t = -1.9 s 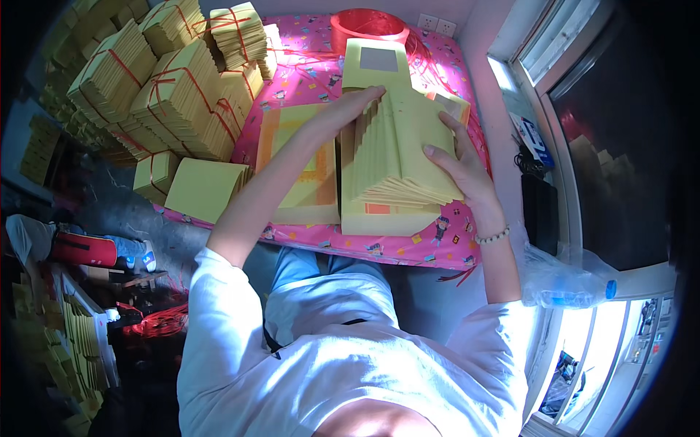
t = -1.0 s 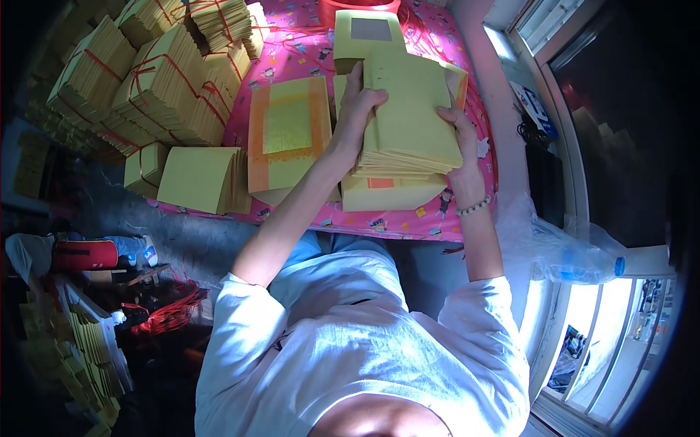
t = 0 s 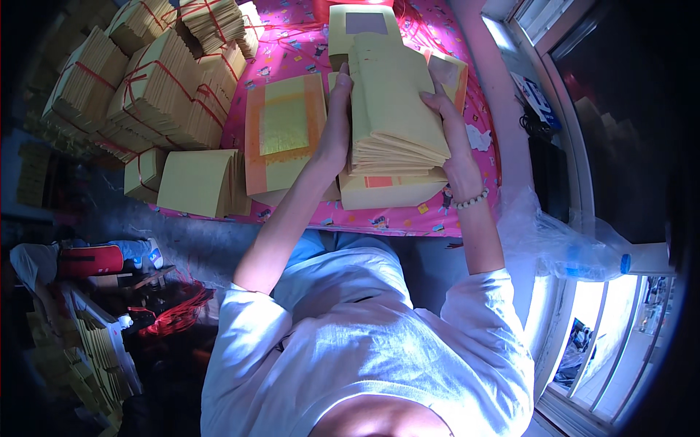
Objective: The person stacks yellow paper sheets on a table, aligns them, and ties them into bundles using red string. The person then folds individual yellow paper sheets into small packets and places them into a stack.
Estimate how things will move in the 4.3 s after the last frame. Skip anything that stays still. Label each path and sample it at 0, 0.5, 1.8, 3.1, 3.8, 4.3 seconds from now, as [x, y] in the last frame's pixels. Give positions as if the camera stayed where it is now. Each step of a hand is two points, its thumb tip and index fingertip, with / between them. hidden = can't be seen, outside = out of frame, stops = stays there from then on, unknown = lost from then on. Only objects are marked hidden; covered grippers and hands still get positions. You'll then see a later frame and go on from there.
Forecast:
thick stack of folded yellow paper: [395, 107] [392, 107] [405, 107] [412, 104] stops
small stack of folded yellow paper: [201, 181] [201, 181] [201, 181] [192, 190] [211, 192] [183, 215]
left hand: [340, 76]/[354, 69] [338, 78]/[353, 63] [394, 74]/[370, 30] [192, 224]/[195, 219] [203, 210]/[216, 204] [192, 230]/[184, 215]
right hand: [425, 94]/[423, 75] [419, 97]/[424, 74] [427, 80]/[440, 63] [193, 177]/[217, 138] [216, 193]/[223, 176] [184, 223]/[189, 171]

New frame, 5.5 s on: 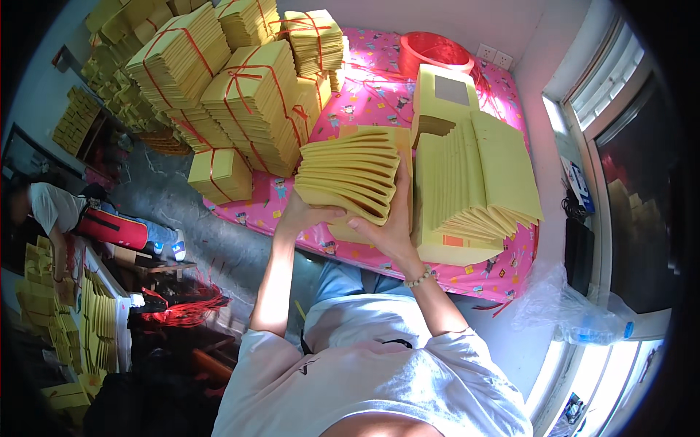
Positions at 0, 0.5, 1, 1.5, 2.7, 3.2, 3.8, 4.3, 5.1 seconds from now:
thick stack of folded yellow paper: [481, 180] [481, 180] [481, 180] [481, 180] [472, 217] [472, 219] [471, 210] [477, 193] [477, 174]
small stack of folded yellow paper: [348, 175] [346, 170] [349, 168] [349, 164] [518, 151] [506, 154] [502, 158] hidden hidden
left hand: [344, 212]/[336, 172] [345, 210]/[337, 167] [349, 206]/[341, 167] [330, 208]/[311, 141] [459, 192]/[470, 167] [452, 190]/[453, 153] [485, 166]/[477, 116] [496, 144]/[483, 106] [414, 134]/[422, 121]
right hand: [348, 220]/[398, 154] [347, 212]/[399, 151] [350, 211]/[394, 153] [359, 225]/[443, 116] [542, 136]/[528, 135] [530, 141]/[514, 141] [516, 137]/[503, 142] [539, 164]/[508, 154] [533, 164]/[509, 154]

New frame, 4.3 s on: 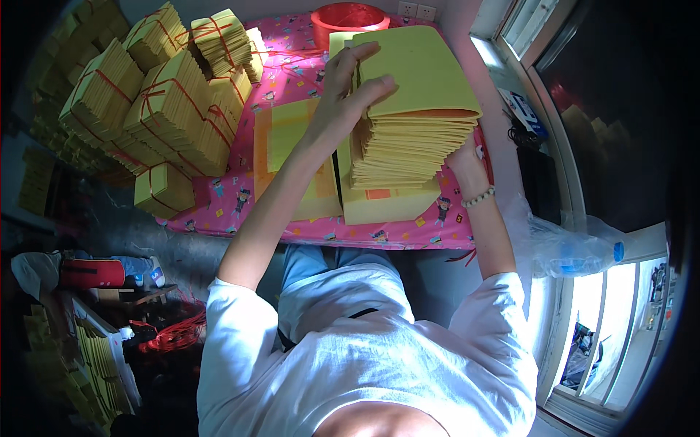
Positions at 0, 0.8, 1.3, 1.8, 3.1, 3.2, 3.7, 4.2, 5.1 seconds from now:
thick stack of folded yellow paper: [407, 142] [405, 124] [408, 123] [410, 124] [404, 121] [404, 122] [411, 120] [414, 120] [418, 121]
left hand: [386, 81]/[374, 51] [317, 100]/[328, 86] unknown
right hand: [462, 95]/[428, 95] [455, 96]/[428, 94] [458, 104]/[431, 102] [455, 112]/[430, 110] [444, 116]/[418, 117] [444, 116]/[419, 117] [443, 173]/[451, 150] [406, 190]/[421, 168] [391, 194]/[417, 167]

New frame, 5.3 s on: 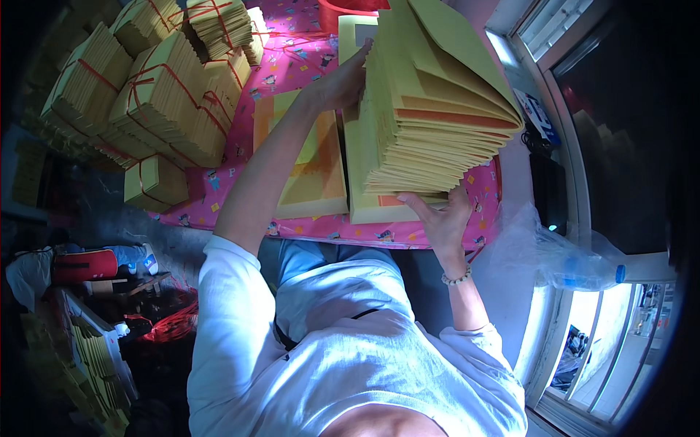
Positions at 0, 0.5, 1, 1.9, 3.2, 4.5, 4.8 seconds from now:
thick stack of folded yellow paper: [433, 118] [433, 119] [432, 117] [434, 113] [433, 110] [411, 102] [417, 99]
left hand: [373, 36]/[388, 62] [374, 36]/[390, 63] [372, 35]/[388, 64] [348, 153]/[341, 123] [390, 188]/[362, 146] outside [338, 50]/[364, 57]
right hand: [402, 199]/[430, 173] [403, 198]/[431, 171] [404, 194]/[430, 166] [519, 150]/[479, 120] unknown

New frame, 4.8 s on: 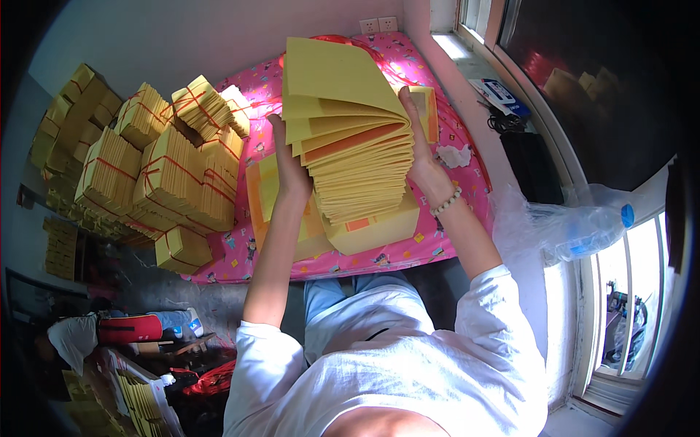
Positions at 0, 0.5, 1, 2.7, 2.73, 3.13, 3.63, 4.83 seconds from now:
left hand: [272, 120]/[304, 114] [291, 129]/[312, 128] [282, 123]/[301, 119] [298, 92]/[315, 94] [297, 91]/[315, 94] [284, 89]/[311, 89] [264, 142]/[280, 131] outside
right hand: [408, 83]/[375, 87] [402, 86]/[377, 86] [403, 83]/[375, 85] [360, 195]/[403, 136] [360, 196]/[403, 136] [389, 184]/[423, 130] [452, 127]/[457, 123] outside

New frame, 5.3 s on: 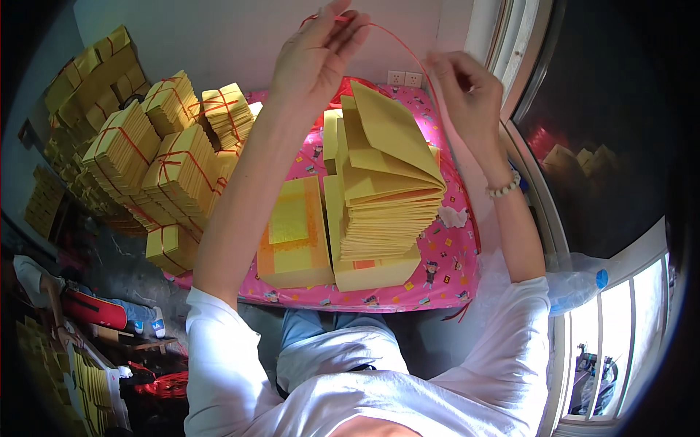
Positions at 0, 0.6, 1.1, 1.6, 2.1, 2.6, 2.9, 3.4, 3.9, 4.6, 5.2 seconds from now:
thick stack of folded yellow paper: [388, 184] [388, 184] [388, 184] [388, 184] [384, 195] [389, 193] [391, 190] [374, 209] [352, 150] [364, 178] [368, 171]
red string: [385, 31] [403, 92] [384, 141] [382, 152] [382, 156] [386, 154] [393, 156] [383, 200] [367, 209] [431, 149] [421, 126]
left hand: [325, 6]/[345, 5] [325, 61]/[345, 62] [304, 132]/[321, 132] [313, 176]/[328, 178] [326, 200]/[334, 211] [329, 205]/[339, 211] [333, 203]/[344, 207] [344, 190]/[357, 190] [318, 104]/[334, 103] [301, 134]/[316, 133] [312, 134]/[329, 136]
right hand: [433, 60]/[432, 56] [459, 102]/[450, 107] [443, 147]/[433, 154] [426, 173]/[412, 174] [424, 190]/[413, 189] [428, 195]/[419, 191] [439, 197]/[428, 193] [419, 189]/[411, 190] [412, 122]/[405, 120] [411, 156]/[407, 153] [404, 141]/[402, 142]

